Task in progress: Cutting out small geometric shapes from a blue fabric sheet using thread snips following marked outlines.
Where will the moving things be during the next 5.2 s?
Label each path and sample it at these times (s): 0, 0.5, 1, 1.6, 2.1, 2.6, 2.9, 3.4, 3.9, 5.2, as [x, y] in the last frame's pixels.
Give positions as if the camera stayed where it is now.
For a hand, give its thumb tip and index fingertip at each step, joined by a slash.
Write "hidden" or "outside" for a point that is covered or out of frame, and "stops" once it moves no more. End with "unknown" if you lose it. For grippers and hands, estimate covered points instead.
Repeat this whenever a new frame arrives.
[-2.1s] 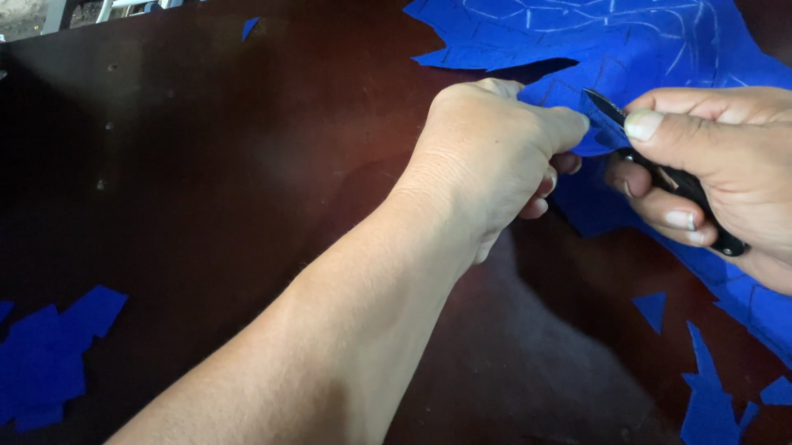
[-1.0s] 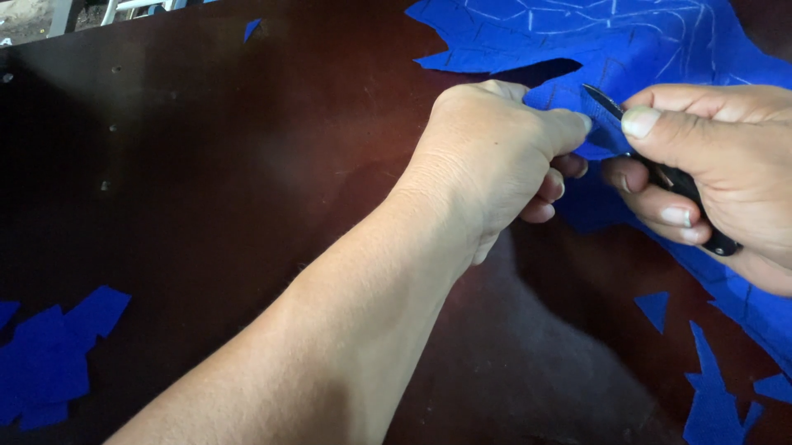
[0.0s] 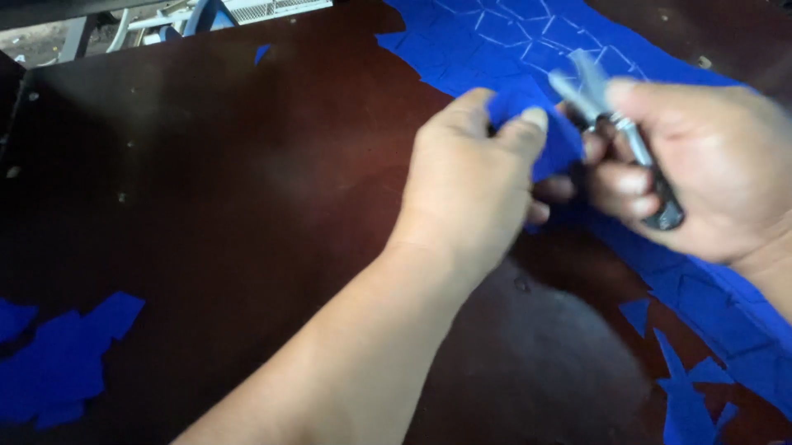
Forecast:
black thread snips: [629, 142] [702, 143] [733, 129] [710, 132] [715, 138] [703, 137] [702, 138] [710, 150] [683, 179] [682, 178]
large marked blue fabric sheet: [606, 210] [636, 198] [604, 132] [450, 161] stops
small blue fabric piece: [537, 124] [617, 147] [598, 164] [576, 91] [616, 141] [636, 136] [633, 135] [612, 95] [618, 91] [628, 98]
left hand: [535, 111]/[538, 125] [616, 151]/[600, 185] [595, 152]/[540, 144] [569, 96]/[546, 94] [594, 136]/[609, 110] [621, 150]/[619, 152] [612, 155]/[615, 155] [608, 106]/[596, 103] [601, 96]/[595, 112] [617, 106]/[606, 125]
right hand: [607, 93]/[591, 141] [689, 96]/[643, 118] [736, 73]/[689, 94] [712, 70]/[666, 83] [642, 155]/[650, 103] [639, 160]/[639, 105] [637, 157]/[636, 109] [719, 124]/[672, 91] [681, 121]/[629, 141] [671, 122]/[660, 163]

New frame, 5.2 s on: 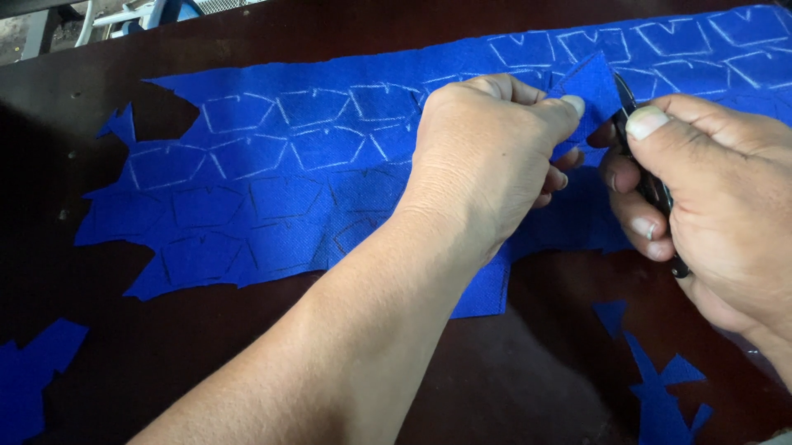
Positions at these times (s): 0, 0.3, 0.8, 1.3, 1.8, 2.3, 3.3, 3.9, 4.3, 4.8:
black thread snips: [648, 177] [656, 176] [649, 179] [650, 180] [648, 182] [649, 178] [651, 177] [698, 138] [693, 143] [648, 180]
small blue fabric piece: [587, 94] [590, 95] [587, 94] [587, 95] [586, 94] [596, 105] [602, 115] [597, 121] [582, 118] [525, 66]
left hand: [577, 102]/[565, 123] [571, 105]/[564, 120] [572, 106]/[564, 120] [574, 103]/[564, 124] [572, 103]/[563, 120] [587, 110]/[572, 130] [606, 119]/[580, 141] [615, 136]/[572, 152] [604, 135]/[531, 78] [546, 101]/[525, 113]
right hand: [636, 117]/[626, 161] [649, 119]/[609, 146] [635, 121]/[626, 169] [634, 122]/[618, 167] [629, 123]/[617, 159] [635, 120]/[628, 171] [638, 116]/[630, 157] [630, 130]/[656, 119] [625, 138]/[653, 122] [638, 118]/[578, 128]

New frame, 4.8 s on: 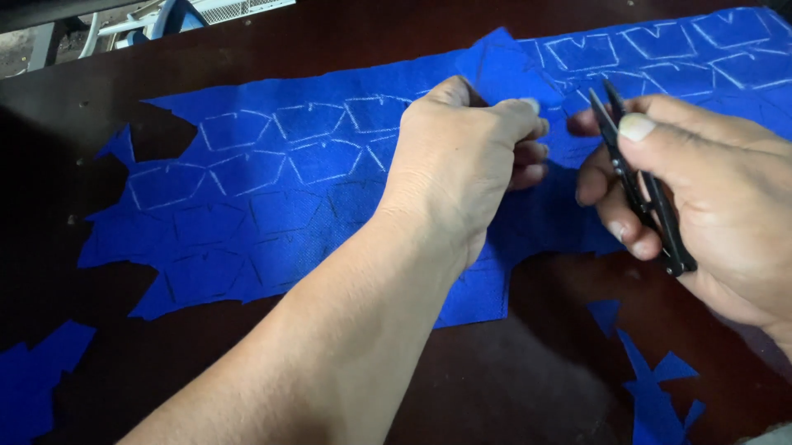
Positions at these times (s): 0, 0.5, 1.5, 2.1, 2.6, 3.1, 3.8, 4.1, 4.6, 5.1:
black thread snips: [639, 180] [636, 185] [631, 185] [632, 187] [633, 188] [634, 187] [636, 183] [637, 184] [625, 191] [627, 193]
small blue fabric piece: [514, 74] [540, 74] [539, 71] [545, 71] [548, 75] [558, 81] [542, 83] [542, 79] [538, 81] [557, 72]
left hand: [535, 108]/[516, 120] [552, 88]/[526, 118] [556, 80]/[508, 118] [561, 85]/[524, 122] [566, 88]/[532, 117] [577, 94]/[547, 123] [556, 104]/[518, 112] [547, 93]/[535, 111] [537, 101]/[539, 99] [541, 105]/[548, 103]
right hand: [626, 121]/[568, 131] [621, 131]/[581, 173] [614, 126]/[583, 180] [610, 127]/[585, 166] [611, 128]/[595, 169] [612, 127]/[605, 177] [623, 126]/[588, 167] [624, 129]/[571, 153] [603, 135]/[580, 194] [602, 135]/[566, 184]

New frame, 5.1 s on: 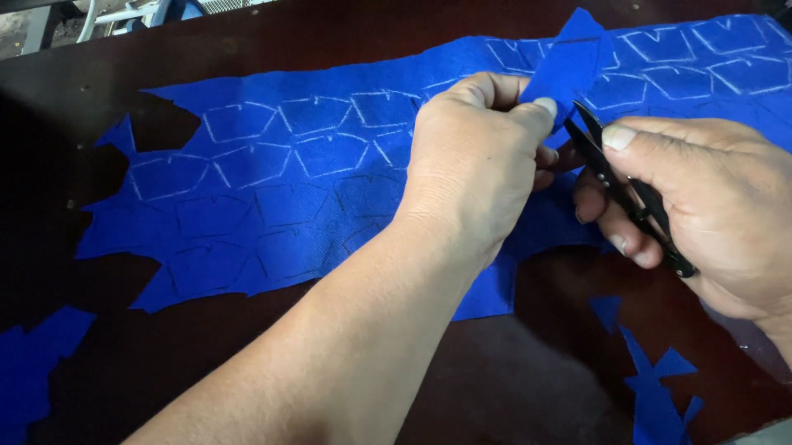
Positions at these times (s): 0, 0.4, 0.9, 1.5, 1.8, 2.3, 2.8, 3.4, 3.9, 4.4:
black thread snips: [631, 192] [632, 189] [631, 189] [631, 189] [631, 188] [630, 187] [629, 188] [627, 189] [636, 186] [652, 173]
small blue fabric piece: [567, 69] [576, 72] [558, 62] [572, 71] [572, 72] [573, 72] [561, 69] [567, 73] [570, 70] [564, 114]
left hand: [550, 102]/[556, 101] [561, 93]/[552, 106] [551, 81]/[536, 102] [565, 93]/[550, 109] [564, 97]/[545, 109] [567, 96]/[549, 110] [557, 88]/[542, 110] [562, 93]/[544, 117] [560, 99]/[546, 110] [569, 104]/[543, 113]
right hand: [607, 134]/[571, 182] [609, 134]/[586, 183] [610, 136]/[578, 184] [606, 132]/[601, 174] [606, 133]/[603, 188] [607, 134]/[602, 179] [606, 133]/[592, 186] [604, 132]/[596, 183] [616, 130]/[575, 156] [623, 127]/[598, 136]

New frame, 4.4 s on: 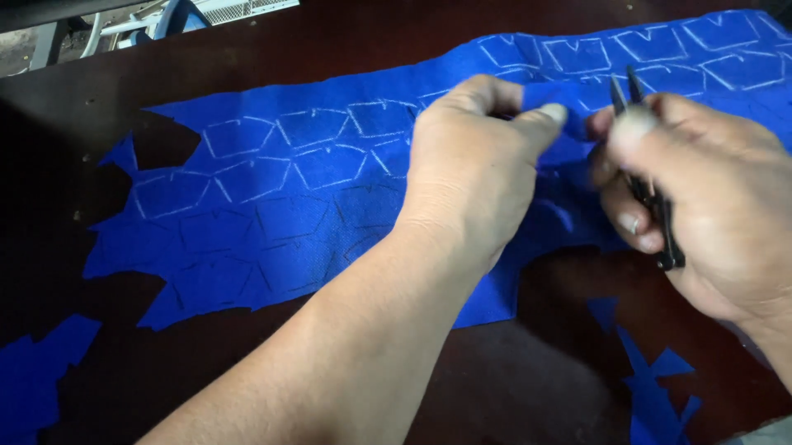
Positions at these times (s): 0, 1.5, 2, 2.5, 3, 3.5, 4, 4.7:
black thread snips: [646, 173] [637, 179] [624, 182] [622, 183] [622, 182] [620, 184] [641, 171] [625, 180]
left hand: [561, 108]/[536, 118] [527, 114]/[523, 100] [558, 110]/[552, 117] [562, 105]/[555, 113] [563, 106]/[558, 117] [571, 110]/[561, 121] [553, 107]/[552, 108] [548, 105]/[552, 108]
right hand: [616, 128]/[591, 138] [636, 123]/[584, 152] [609, 128]/[590, 178] [608, 125]/[596, 177] [607, 126]/[600, 179] [599, 131]/[587, 177] [634, 111]/[591, 141] [616, 126]/[576, 158]

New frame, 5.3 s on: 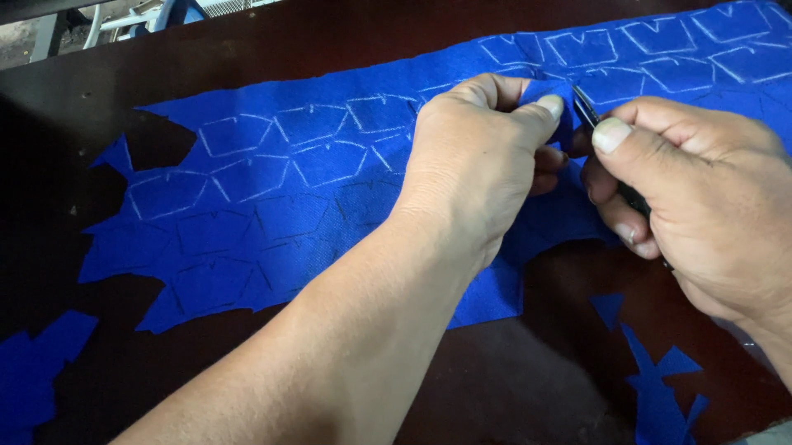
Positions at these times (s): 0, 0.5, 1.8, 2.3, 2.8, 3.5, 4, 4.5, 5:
black thread snips: [622, 180] [626, 178] [678, 140] [646, 170] [642, 181] [642, 187] [637, 185] stops
small blue fabric piece: [553, 104] [567, 110] [582, 104] [562, 98] [567, 93] [575, 102] stops
left hand: [560, 99]/[563, 107] [572, 104]/[570, 110] [604, 120]/[570, 112] [532, 104]/[548, 97] [551, 97]/[552, 112] [553, 101]/[560, 126] [559, 99]/[562, 124] stops
right hand: [598, 127]/[589, 175] [606, 125]/[592, 168] [615, 132]/[635, 105] [635, 112]/[595, 166] [620, 127]/[592, 167] [621, 130]/[606, 183] [614, 128]/[602, 173] stops

